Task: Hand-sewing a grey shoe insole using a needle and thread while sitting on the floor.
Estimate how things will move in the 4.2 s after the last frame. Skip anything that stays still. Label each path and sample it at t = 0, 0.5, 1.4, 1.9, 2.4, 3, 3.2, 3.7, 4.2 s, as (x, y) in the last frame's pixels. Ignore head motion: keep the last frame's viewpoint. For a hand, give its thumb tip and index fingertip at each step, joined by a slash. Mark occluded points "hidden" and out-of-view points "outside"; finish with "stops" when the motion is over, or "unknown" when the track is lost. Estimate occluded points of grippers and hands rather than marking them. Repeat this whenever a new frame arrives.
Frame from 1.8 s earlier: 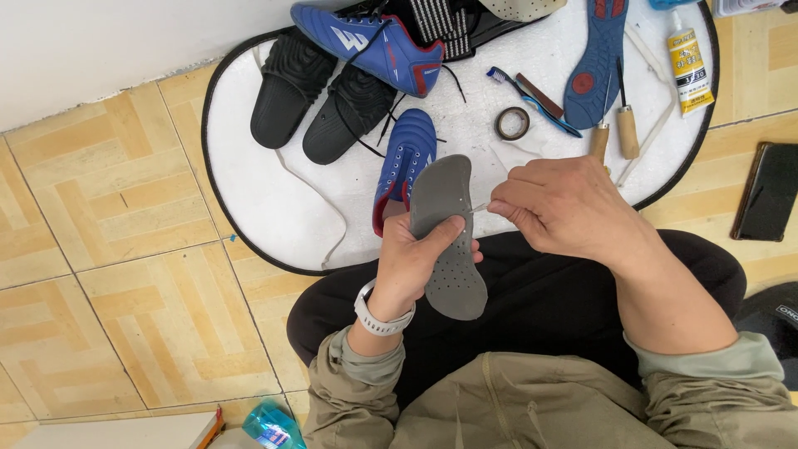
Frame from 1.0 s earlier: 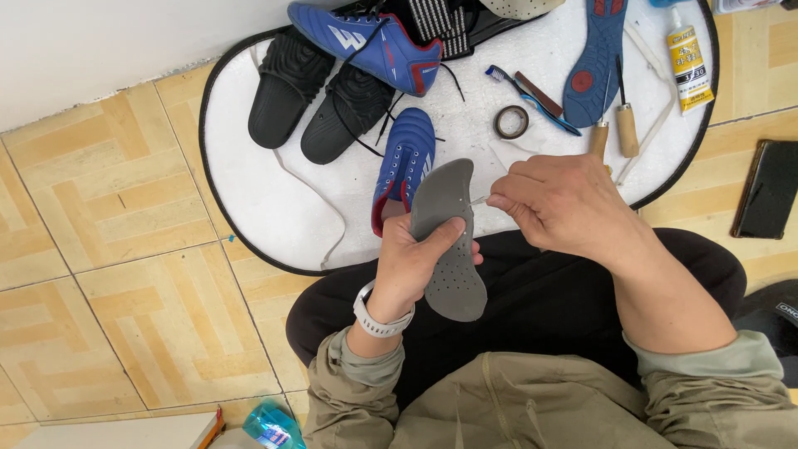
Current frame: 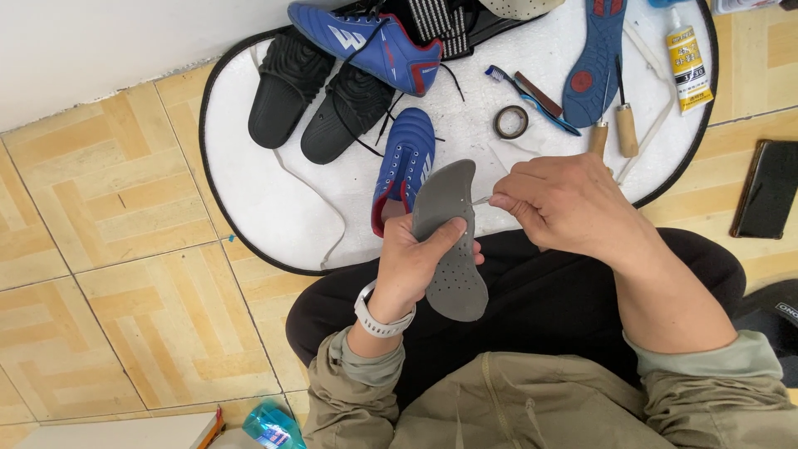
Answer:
left hand: (468, 217)/(473, 230) (468, 216)/(474, 232) (472, 218)/(474, 230) (467, 215)/(473, 229) (472, 216)/(474, 228) (470, 216)/(475, 229) (469, 216)/(473, 227) (468, 216)/(472, 228) (456, 205)/(466, 217)
right hand: (486, 193)/(505, 206) (487, 193)/(506, 208) (489, 194)/(509, 209) (490, 190)/(506, 203) (491, 194)/(507, 210) (487, 188)/(505, 207) (487, 200)/(510, 215) (491, 198)/(507, 211) (464, 208)/(465, 197)

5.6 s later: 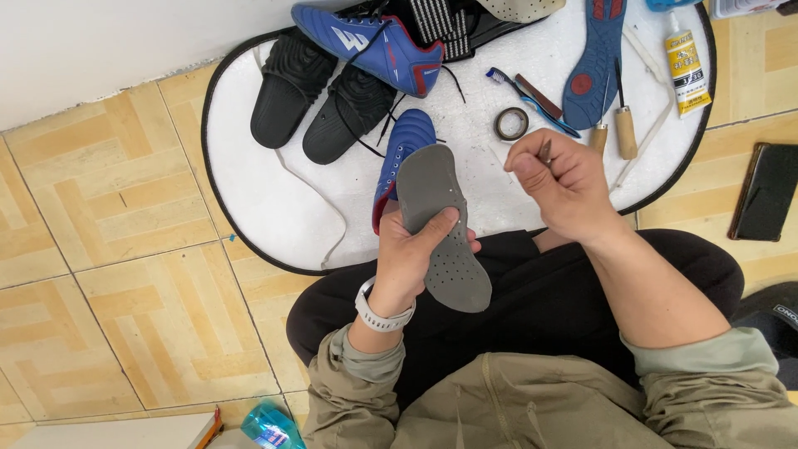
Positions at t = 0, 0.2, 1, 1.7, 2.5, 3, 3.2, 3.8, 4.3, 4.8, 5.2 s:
grey perforated insole: (443, 228) (444, 227) (433, 215) (451, 227) (450, 233) (452, 228) (444, 230) (442, 226) (442, 228) (444, 235) (442, 237)
metal sewing needle: (545, 152) (529, 185) (532, 176) (514, 178) (549, 142) (492, 187) (490, 196) (484, 197) (489, 174) (475, 201) (476, 195)
left hand: (457, 202)/(465, 217) (458, 204)/(466, 219) (446, 193)/(456, 206) (474, 209)/(476, 222) (474, 215)/(475, 225) (474, 214)/(478, 222) (478, 211)/(483, 201) (473, 206)/(474, 207) (466, 202)/(476, 215) (461, 211)/(470, 219) (462, 213)/(470, 218)
right hand: (516, 152)/(502, 162) (489, 183)/(482, 182) (512, 174)/(500, 186) (487, 165)/(471, 178) (518, 120)/(507, 149) (470, 184)/(475, 197) (465, 185)/(471, 201) (466, 196)/(465, 214) (506, 163)/(496, 168) (487, 195)/(502, 198) (490, 190)/(503, 193)

